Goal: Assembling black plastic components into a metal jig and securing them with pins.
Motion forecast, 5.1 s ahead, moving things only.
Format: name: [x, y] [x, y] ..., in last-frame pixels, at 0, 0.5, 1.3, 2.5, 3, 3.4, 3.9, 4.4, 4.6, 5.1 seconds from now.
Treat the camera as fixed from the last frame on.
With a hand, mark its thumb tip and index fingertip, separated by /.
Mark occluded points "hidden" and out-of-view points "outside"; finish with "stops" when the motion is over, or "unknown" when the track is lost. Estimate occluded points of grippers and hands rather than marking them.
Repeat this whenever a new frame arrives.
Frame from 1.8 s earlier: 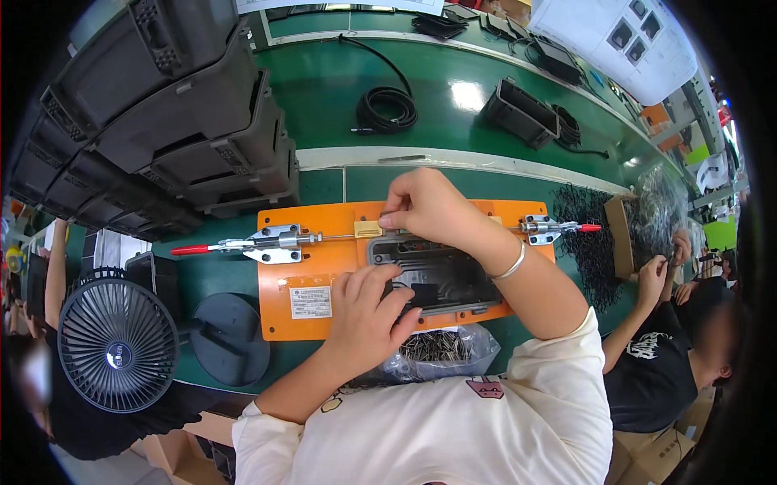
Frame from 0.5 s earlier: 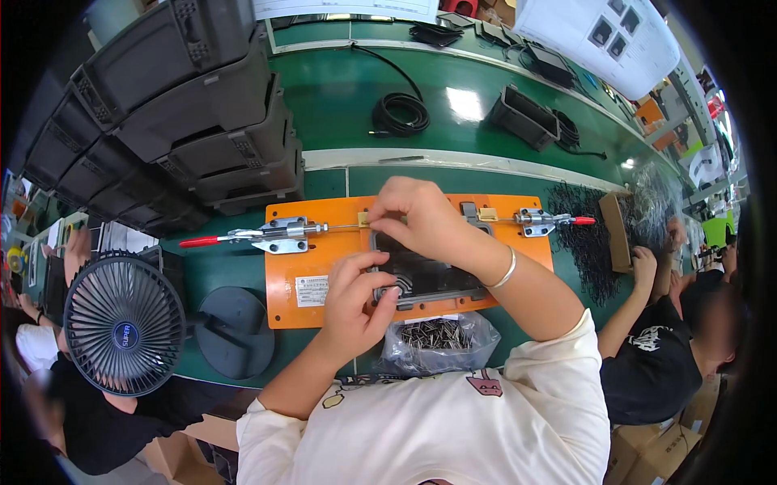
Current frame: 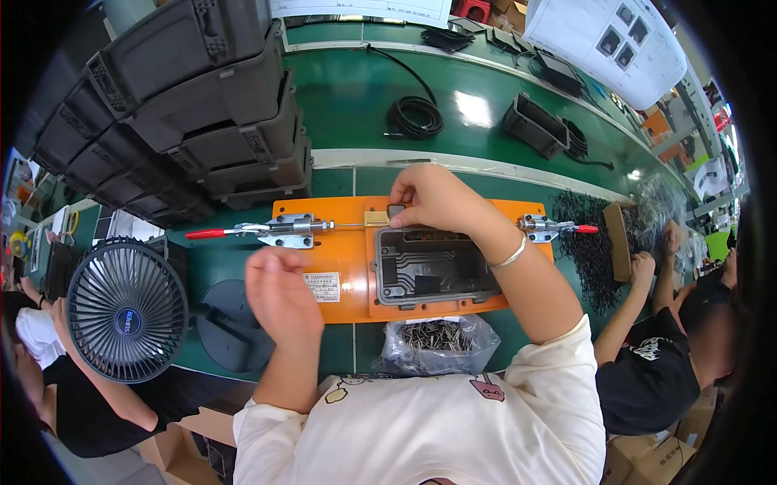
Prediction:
black plastic housing: [435, 266] [435, 266] [435, 266] [435, 266] [435, 266] [433, 265] [429, 248] [473, 116] [477, 105] [477, 105]
red-handled toggle clamp: [255, 229] [251, 230] [250, 227] [278, 227] [277, 227] [267, 229] stops
left hand: [269, 262]/[275, 258] [196, 221]/[206, 217] [147, 182]/[165, 179] [336, 176]/[328, 188] [217, 172]/[201, 159] [383, 263]/[352, 264] [373, 239]/[352, 245] [246, 297]/[237, 291] [277, 316]/[253, 283] [265, 316]/[241, 285]
right hand: [394, 223]/[396, 199] [397, 227]/[401, 202] [397, 224]/[405, 201] [393, 228]/[403, 204] [509, 223]/[530, 219] [491, 263]/[510, 256] [502, 269]/[530, 270] [505, 118]/[511, 122] [501, 117]/[496, 118] [554, 150]/[552, 134]

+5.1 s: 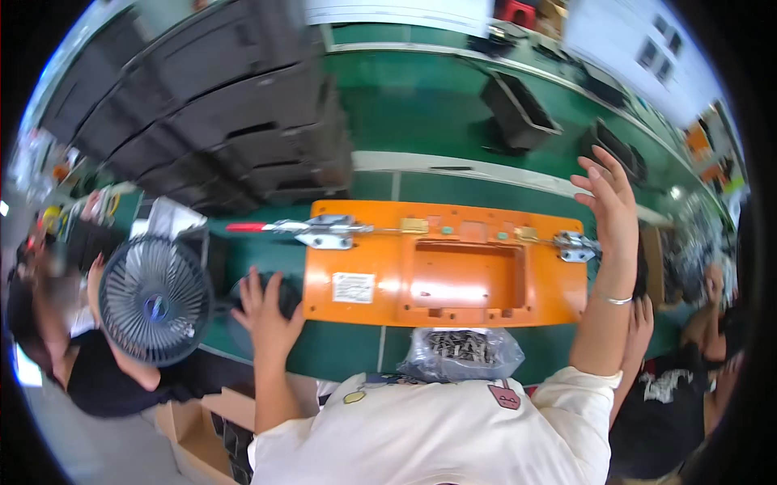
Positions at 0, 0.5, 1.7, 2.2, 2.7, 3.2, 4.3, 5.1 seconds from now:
black plastic housing: hidden [340, 97] [348, 97] [529, 193] [501, 276] [478, 272] [473, 273] [471, 275]
small black latch clip: hidden [590, 301] [590, 301] [590, 301] [590, 301] [583, 300] [507, 227] [510, 226]
left hand: [299, 309]/[277, 277] [272, 289]/[261, 270] [366, 105]/[356, 109] [488, 296]/[485, 235] [467, 365]/[478, 317] [456, 333]/[462, 295] [496, 324]/[490, 274] [485, 314]/[486, 278]
right hand: [594, 167]/[593, 150] [606, 301]/[609, 299] [490, 308]/[503, 308] [516, 301]/[546, 270] [517, 302]/[541, 266] [581, 301]/[589, 294] [511, 219]/[511, 210] [519, 236]/[527, 230]

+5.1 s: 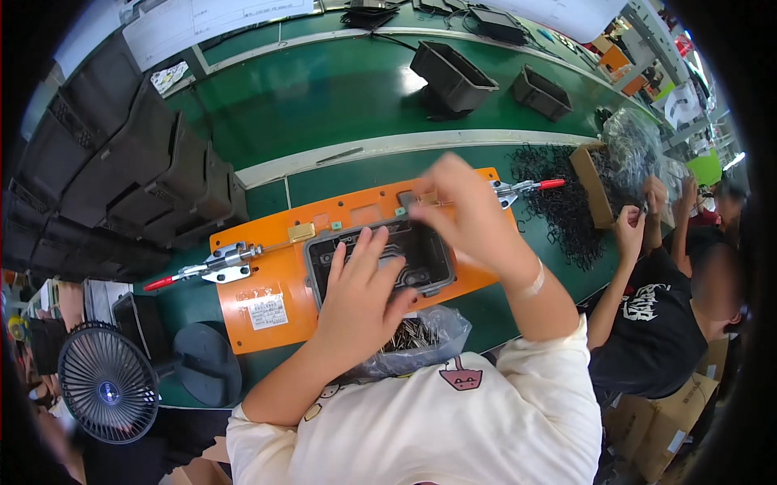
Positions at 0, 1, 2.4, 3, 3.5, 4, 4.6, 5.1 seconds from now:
small black latch clip: hidden hidden hidden [534, 274] [374, 311] [333, 193] [322, 217] [324, 218]
left hand: [409, 297]/[398, 261] [405, 291]/[391, 252] [399, 234]/[387, 211] [398, 324]/[393, 299] [360, 319]/[357, 310] [359, 302]/[338, 270] [356, 297]/[341, 276] [353, 294]/[341, 274]
right hand: [419, 207]/[426, 198] [433, 200]/[433, 197] [532, 193]/[538, 185] [529, 280]/[538, 264] [377, 328]/[374, 300] [332, 202]/[335, 191] [321, 209]/[327, 205] [324, 219]/[327, 207]

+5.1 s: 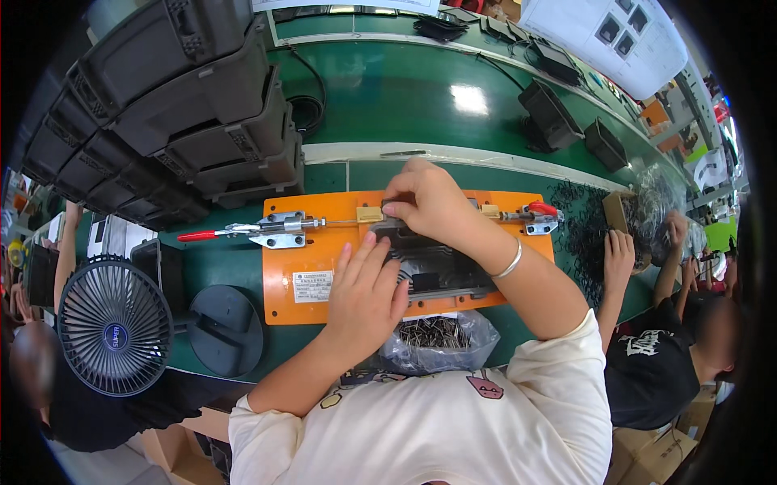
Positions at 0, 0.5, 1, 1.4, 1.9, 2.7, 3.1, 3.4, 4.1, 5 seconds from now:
black plastic housing: [435, 259] [430, 259] [431, 257] [432, 259] [433, 260] [433, 260] [433, 260] [433, 260] [443, 257] [468, 238]
red-handled toggle clamp: [249, 229] [249, 229] [249, 229] [249, 229] [249, 229] [248, 227] [263, 226] [274, 222] [250, 231] [250, 231]
red-handled toggle clamp: [538, 216] [538, 216] [538, 216] [538, 216] [538, 216] [538, 216] [538, 216] [538, 216] [551, 219] [553, 219]
small black latch clip: [469, 205] [469, 205] [469, 205] [469, 205] [469, 205] [469, 205] [469, 205] [469, 205] [469, 205] [469, 182]
small black latch clip: [391, 206] [389, 209] [389, 209] [389, 209] [387, 208] [386, 209] [385, 208] [385, 208] [392, 208] [372, 175]
left hand: [403, 285]/[394, 263] [424, 344]/[429, 331] [409, 315]/[422, 311] [361, 221]/[367, 208] [206, 246]/[201, 243] [149, 195]/[165, 201] [163, 174]/[180, 181] [337, 191]/[328, 199] [388, 248]/[359, 251] [365, 232]/[347, 227]
right hand: [388, 207]/[392, 197] [398, 194]/[403, 180] [445, 283]/[451, 266] [442, 279]/[446, 262] [389, 228]/[383, 188] [386, 230]/[390, 192] [383, 230]/[385, 192] [391, 230]/[392, 192] [603, 192]/[605, 192] [516, 262]/[546, 274]

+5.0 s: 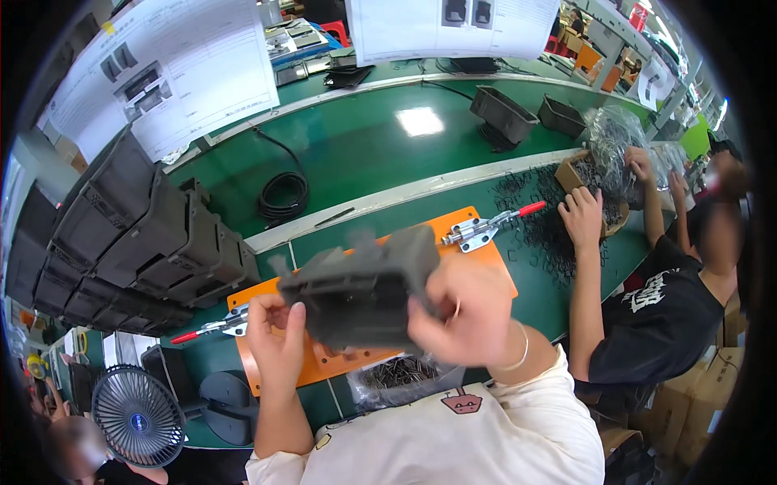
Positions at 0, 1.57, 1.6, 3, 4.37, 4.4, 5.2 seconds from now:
black plastic housing: [362, 295] [393, 141] stops
black plastic housing: hidden [206, 199] [206, 199] [206, 199] [206, 199] [206, 199] [343, 180]
left hand: [301, 306]/[286, 307] [319, 300]/[314, 308] [319, 300]/[313, 308] [335, 304]/[328, 308] [306, 210]/[277, 194] [302, 196]/[268, 180] [265, 191]/[288, 205]
right hand: [416, 300]/[444, 303] [370, 371]/[385, 344] [370, 372]/[384, 345] [385, 368]/[401, 333] [376, 364]/[398, 335] [376, 364]/[398, 335] [431, 294]/[443, 257]

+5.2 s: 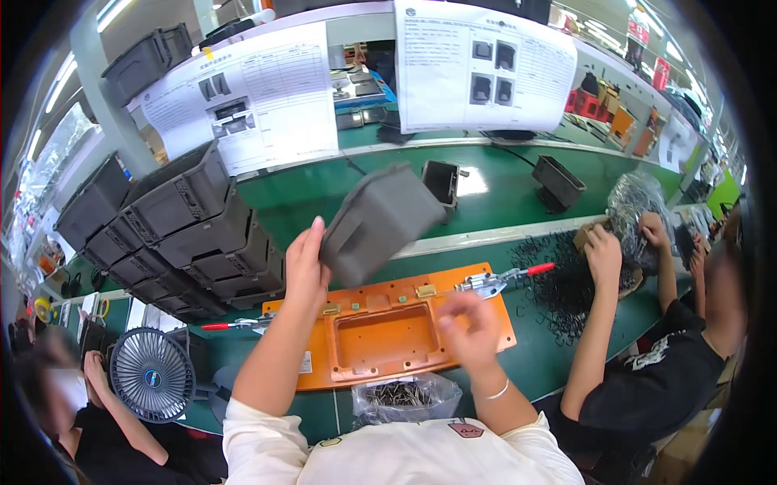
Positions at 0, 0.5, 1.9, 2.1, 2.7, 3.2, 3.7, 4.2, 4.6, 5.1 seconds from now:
black plastic housing: [380, 224] [390, 315] [378, 332] [381, 331] [392, 328] [386, 332] stops
small black latch clip: hidden hidden hidden [517, 334] [499, 313] [411, 287] stops
left hand: [316, 221]/[333, 237] [271, 299]/[326, 277] [337, 341]/[335, 317] unknown
right hand: [435, 325]/[449, 296] [405, 351]/[398, 327] [502, 349]/[501, 332] [513, 344]/[516, 328] [502, 317]/[500, 302] [411, 283]/[410, 276] [414, 293]/[415, 278] [400, 394]/[406, 388] [411, 402]/[411, 398] [435, 298]/[439, 297]

